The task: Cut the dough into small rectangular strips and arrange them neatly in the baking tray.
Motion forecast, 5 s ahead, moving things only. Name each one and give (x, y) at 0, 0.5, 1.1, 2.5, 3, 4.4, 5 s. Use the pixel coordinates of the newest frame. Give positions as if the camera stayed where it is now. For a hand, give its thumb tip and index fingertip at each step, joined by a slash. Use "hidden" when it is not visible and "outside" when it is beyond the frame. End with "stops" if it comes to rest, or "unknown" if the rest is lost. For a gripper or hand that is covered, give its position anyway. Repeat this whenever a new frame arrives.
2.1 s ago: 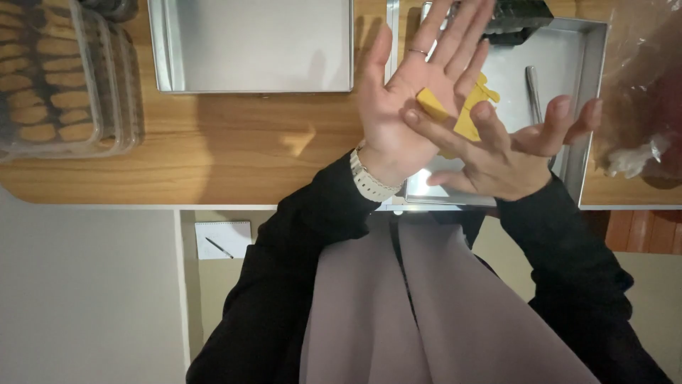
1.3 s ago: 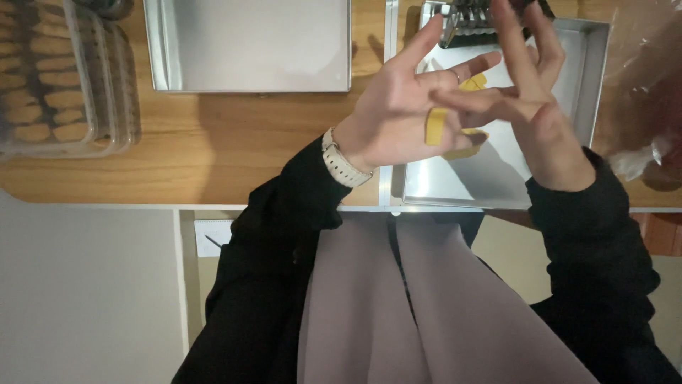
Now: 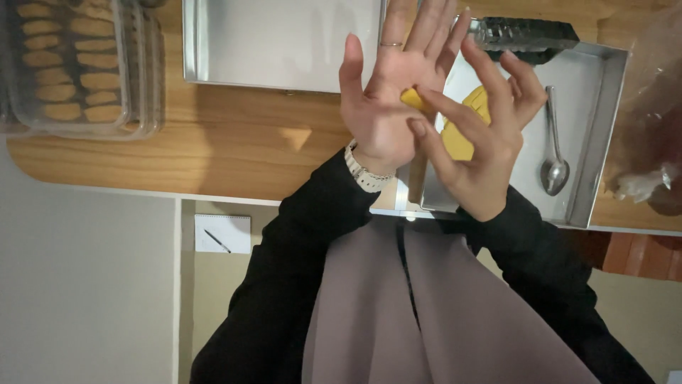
small yellow dough strip: (416, 99) (419, 101) (433, 115) (441, 116) (466, 102) (431, 112) (427, 103)
left hand: (346, 41)/outside (357, 41)/outside (391, 17)/outside (409, 23)/outside (450, 121)/(456, 73) (413, 91)/(441, 65) (363, 105)/(371, 67)
right hand: (415, 108)/(420, 89) (423, 97)/(422, 87) (456, 132)/(435, 77) (446, 121)/(457, 64) (477, 108)/(492, 33) (438, 115)/(434, 58) (423, 123)/(417, 65)

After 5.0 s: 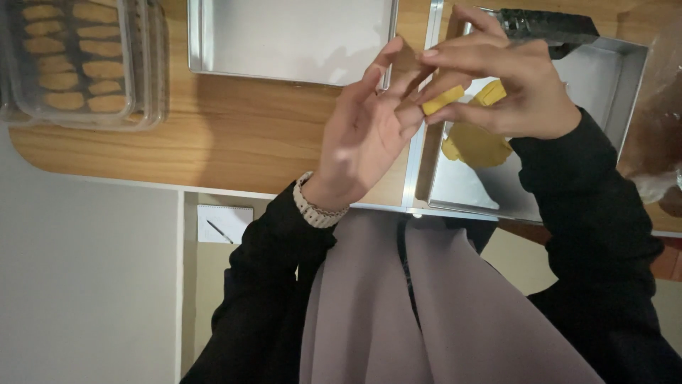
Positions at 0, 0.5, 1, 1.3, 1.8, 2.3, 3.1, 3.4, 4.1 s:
small yellow dough strip: (442, 100) (446, 109) (402, 68) (369, 51) (373, 53) (379, 75) stops
left hand: (376, 101)/(386, 62) (378, 93)/(413, 40) (354, 123)/(355, 58) (327, 76)/(325, 15) (317, 43)/(309, 1) (356, 10)/(367, 10) (351, 26)/(359, 36) (356, 29)/(361, 30) (375, 28)/(368, 71)
right hand: (435, 120)/(432, 60) (437, 137)/(435, 60) (436, 48)/(427, 16) (377, 41)/(368, 32) (379, 48)/(370, 43) (378, 71)/(389, 79) (380, 59)/(381, 61) (395, 45)/(387, 46) (610, 106)/(611, 94)

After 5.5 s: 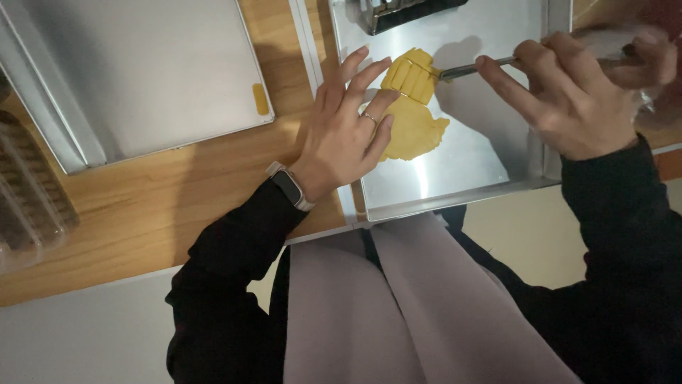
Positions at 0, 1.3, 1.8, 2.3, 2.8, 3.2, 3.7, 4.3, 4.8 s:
metal spoon: (511, 62) (491, 130) (488, 131) (486, 132) (487, 135) (492, 137) (510, 122) (516, 81) (516, 81)
left hand: (387, 114)/(395, 97) (395, 128)/(408, 102) (395, 127)/(407, 102) (396, 127)/(406, 102) (395, 126)/(406, 104) (395, 127)/(407, 102) (374, 132)/(408, 101) (365, 131)/(407, 101) (365, 129)/(407, 100)
right hand: (538, 50)/(487, 55) (504, 131)/(462, 110) (515, 142)/(458, 113) (507, 144)/(457, 113) (503, 145)/(456, 112) (506, 143)/(459, 113) (530, 120)/(466, 106) (537, 74)/(473, 73) (525, 77)/(471, 74)

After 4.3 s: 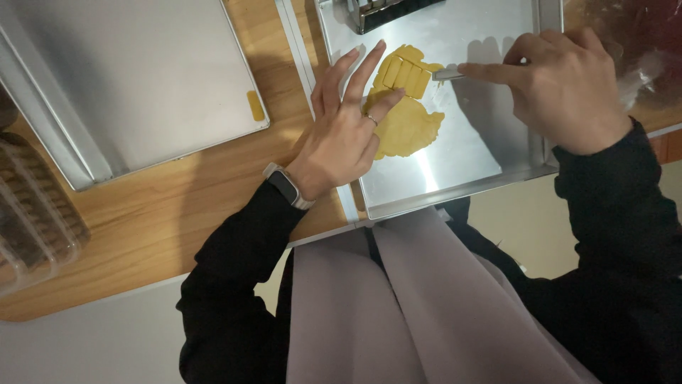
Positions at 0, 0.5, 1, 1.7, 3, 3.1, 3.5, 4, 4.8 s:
metal spoon: (511, 69) (511, 70) (509, 68) (510, 71) (500, 95) (500, 96) stops
left hand: (362, 130)/(402, 97) (362, 128)/(402, 96) (361, 130)/(402, 97) (369, 129)/(401, 95) (368, 128)/(401, 94) (370, 129)/(400, 94) (371, 127)/(402, 93) (427, 127)/(424, 69) (434, 127)/(431, 69)
right hand: (533, 61)/(468, 65) (522, 64)/(466, 65) (517, 61)/(463, 65) (519, 65)/(463, 65) (500, 88)/(454, 86) (495, 94)/(450, 86) (488, 106)/(449, 86) (501, 101)/(451, 86) (501, 104)/(452, 90)

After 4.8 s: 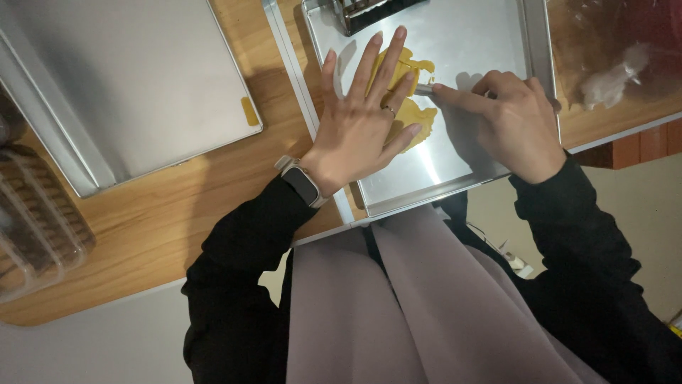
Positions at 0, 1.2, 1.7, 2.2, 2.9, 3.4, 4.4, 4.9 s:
left hand: (424, 125)/(418, 68) (414, 121)/(408, 80) (408, 118)/(399, 99) (419, 118)/(405, 88) (416, 93)/(411, 121) (420, 88)/(407, 53) (399, 86)/(412, 60) (417, 87)/(412, 106)
right hand: (490, 100)/(442, 89) (491, 106)/(447, 92) (483, 108)/(438, 93) (484, 103)/(441, 89) (477, 108)/(439, 90) (475, 110)/(440, 90) (498, 101)/(446, 88) (494, 107)/(445, 85)

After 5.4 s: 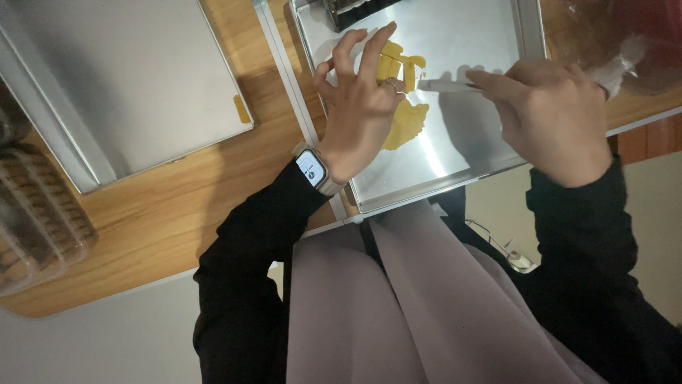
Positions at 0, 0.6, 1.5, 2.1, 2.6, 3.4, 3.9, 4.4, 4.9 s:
small yellow dough strip: (409, 77) (409, 77) (409, 77) (409, 77) (406, 76) (414, 78) (420, 82) (416, 95) (419, 118)
metal spoon: (501, 89) (500, 94) (490, 92) (482, 68) (483, 76) stops
left hand: (394, 94)/(395, 34) (379, 90)/(393, 102) (372, 86)/(407, 82) (370, 97)/(399, 93) (353, 102)/(380, 84) (361, 100)/(388, 87) outside outside (388, 1)/(509, 0)
right hand: (493, 79)/(477, 70) (512, 86)/(466, 79) (492, 95)/(483, 81) (487, 64)/(490, 53) (408, 74)/(423, 67) (411, 73)/(425, 64) (434, 91)/(437, 72) (428, 153)/(433, 81) (441, 160)/(452, 83)

